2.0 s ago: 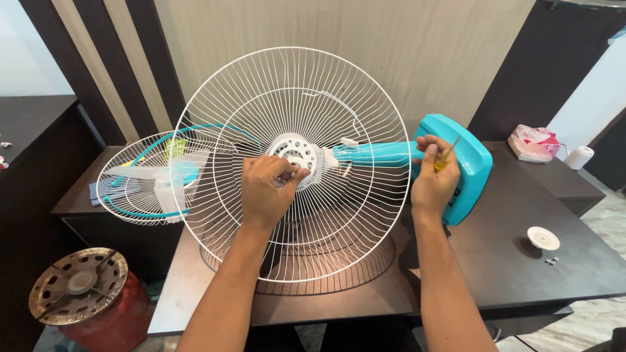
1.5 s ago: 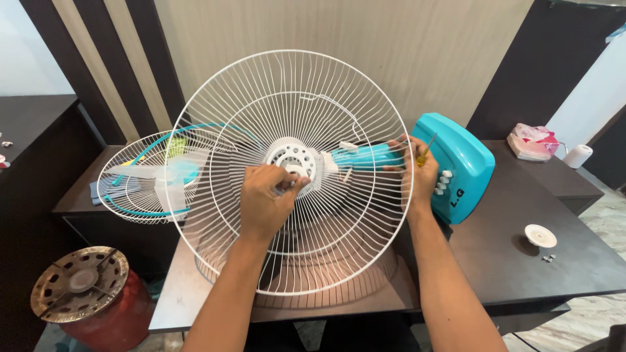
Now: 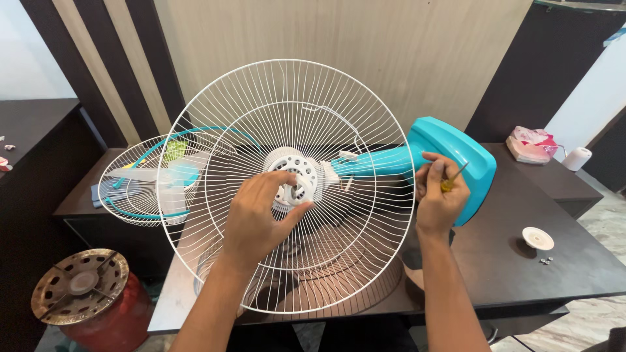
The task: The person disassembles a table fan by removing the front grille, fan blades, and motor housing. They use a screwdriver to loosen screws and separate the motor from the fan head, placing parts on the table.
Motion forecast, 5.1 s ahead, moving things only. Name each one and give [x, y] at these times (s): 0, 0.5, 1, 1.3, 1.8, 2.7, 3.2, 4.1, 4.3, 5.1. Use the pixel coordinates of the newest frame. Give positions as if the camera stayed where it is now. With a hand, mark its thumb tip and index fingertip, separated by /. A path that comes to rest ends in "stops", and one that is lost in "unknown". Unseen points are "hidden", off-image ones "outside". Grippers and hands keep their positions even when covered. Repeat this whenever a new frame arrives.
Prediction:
white wire rear fan grille: [288, 183] [296, 184] [296, 184] [296, 184] [296, 184] [289, 182] [291, 187] [292, 187] [293, 187] [297, 203]
white plastic lock ring: [292, 191] [426, 191] [536, 241] [513, 257] [512, 257] [505, 250] stops
yellow-handled screwdriver: [450, 182] [476, 212] [585, 244] [547, 256] [552, 254] [420, 202] [424, 207] [373, 188] [371, 186] [375, 175]
left hand: [313, 206]/[294, 182] [436, 212]/[438, 184] [548, 255]/[548, 226] [525, 270]/[525, 254] [531, 262]/[522, 248] [138, 224]/[161, 211] [171, 233]/[192, 215] [171, 231]/[196, 216] [171, 230]/[195, 216] [154, 250]/[181, 228]
right hand: [437, 159]/[424, 158] [442, 189]/[444, 182] [556, 237]/[559, 226] [534, 256]/[537, 245] [536, 243]/[541, 242] [407, 185]/[416, 164] [407, 192]/[410, 172] [390, 165]/[372, 167] [390, 163]/[371, 162] [391, 152]/[371, 151]

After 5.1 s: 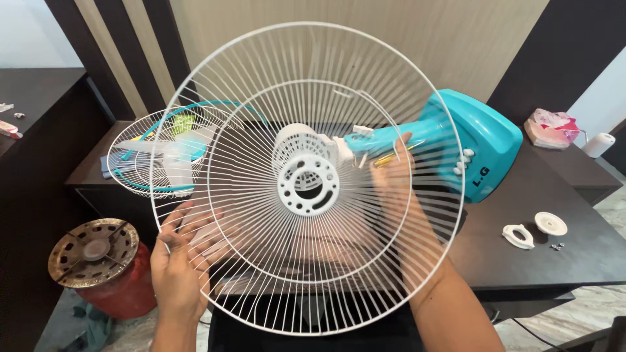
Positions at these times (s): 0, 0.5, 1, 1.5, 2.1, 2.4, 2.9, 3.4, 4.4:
white wire rear fan grille: [308, 183] [185, 116] [130, 119] [166, 140] [173, 140] [174, 145] stops
yellow-handled screwdriver: [388, 158] [390, 163] [391, 171] [386, 170] [389, 165] [388, 167] [386, 171] [388, 169] [398, 169]
turquoise table fan body with white motor: [401, 137] [396, 141] [392, 149] [387, 146] [389, 141] [390, 142] [394, 145] stops
left hand: [162, 225]/[189, 204] [59, 232]/[101, 204] [78, 169]/[90, 172] [124, 170]/[136, 177] [154, 169]/[148, 189] [133, 167]/[123, 182] [239, 114]/[251, 130] [272, 133]/[289, 143] [290, 147]/[285, 141]
right hand: [408, 134]/[386, 132] [411, 138]/[391, 134] [406, 146]/[387, 143] [402, 141]/[377, 142] [405, 138]/[378, 137] [405, 139]/[383, 136] [408, 144]/[385, 143] [413, 145]/[394, 144] [397, 142]/[376, 149]

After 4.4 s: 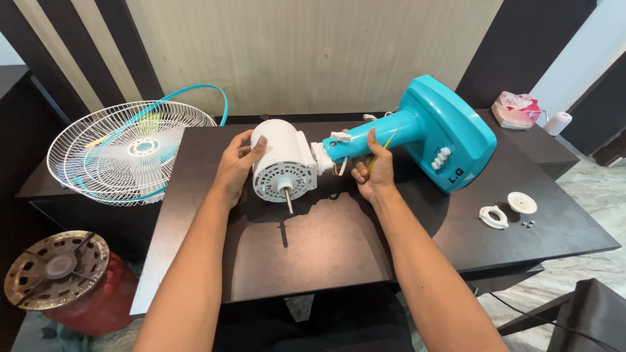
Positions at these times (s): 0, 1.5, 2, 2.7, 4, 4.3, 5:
yellow-handled screwdriver: [376, 156] [362, 156] [363, 157] [356, 159] [359, 210] stops
turquoise table fan body with white motor: [372, 137] [343, 140] [346, 140] [343, 142] [344, 138] [352, 145] [352, 145]
left hand: [265, 141]/[258, 134] [226, 136]/[227, 130] [227, 134]/[234, 128] [227, 135]/[227, 128] [294, 129]/[285, 131] [316, 137]/[303, 145] [290, 154]/[293, 151]
right hand: [373, 129]/[353, 138] [328, 154]/[342, 159] [333, 154]/[345, 156] [326, 160]/[345, 171] [321, 156]/[332, 159] [322, 139]/[320, 134] [317, 139]/[314, 132]

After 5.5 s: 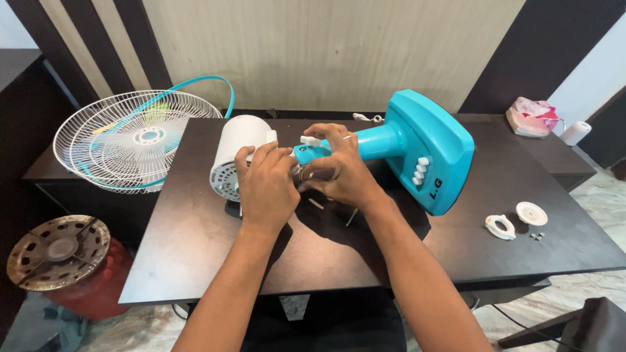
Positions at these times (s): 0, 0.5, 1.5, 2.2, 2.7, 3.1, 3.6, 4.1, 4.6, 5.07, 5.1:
left hand: [291, 168]/[295, 164] [285, 174]/[294, 167] [285, 173]/[293, 167] [300, 174]/[295, 160] [307, 164]/[309, 125] [313, 171]/[301, 121] [315, 169]/[303, 117] [303, 168]/[304, 121] [332, 198]/[323, 184] [334, 211]/[309, 167] [334, 211]/[309, 166]
right hand: [302, 191]/[306, 179] [306, 178]/[309, 166] [316, 168]/[315, 128] [320, 169]/[315, 126] [315, 173]/[315, 128] [317, 165]/[313, 121] [315, 166]/[315, 118] [318, 167]/[317, 118] [353, 139]/[344, 125] [346, 135]/[342, 130] [345, 134]/[342, 129]

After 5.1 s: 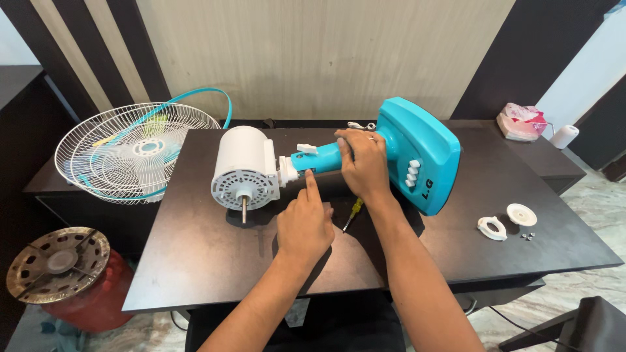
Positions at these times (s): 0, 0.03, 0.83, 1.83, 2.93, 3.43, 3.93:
left hand: [331, 215]/[305, 172] [331, 215]/[305, 172] [327, 208]/[308, 166] [300, 177]/[287, 158] [297, 158]/[297, 150] stops
right hand: [340, 140]/[337, 136] [339, 140]/[337, 135] [325, 157]/[331, 141] [313, 173]/[323, 147] [315, 168]/[319, 158] [315, 160]/[317, 157] [315, 158]/[315, 155]

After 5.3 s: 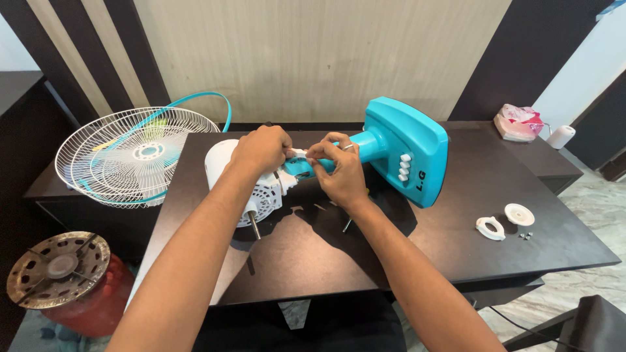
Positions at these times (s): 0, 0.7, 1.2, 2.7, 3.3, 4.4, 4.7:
left hand: [291, 155]/[289, 153] [294, 156]/[289, 153] [300, 135]/[297, 142] [293, 139]/[298, 136] [296, 145]/[296, 142] [297, 153]/[302, 144] [295, 151]/[303, 141]
right hand: [309, 162]/[309, 157] [308, 155]/[311, 149] [317, 148]/[319, 142] [313, 157]/[314, 141] [314, 157]/[312, 144] [307, 157]/[309, 149] [310, 154]/[309, 147]

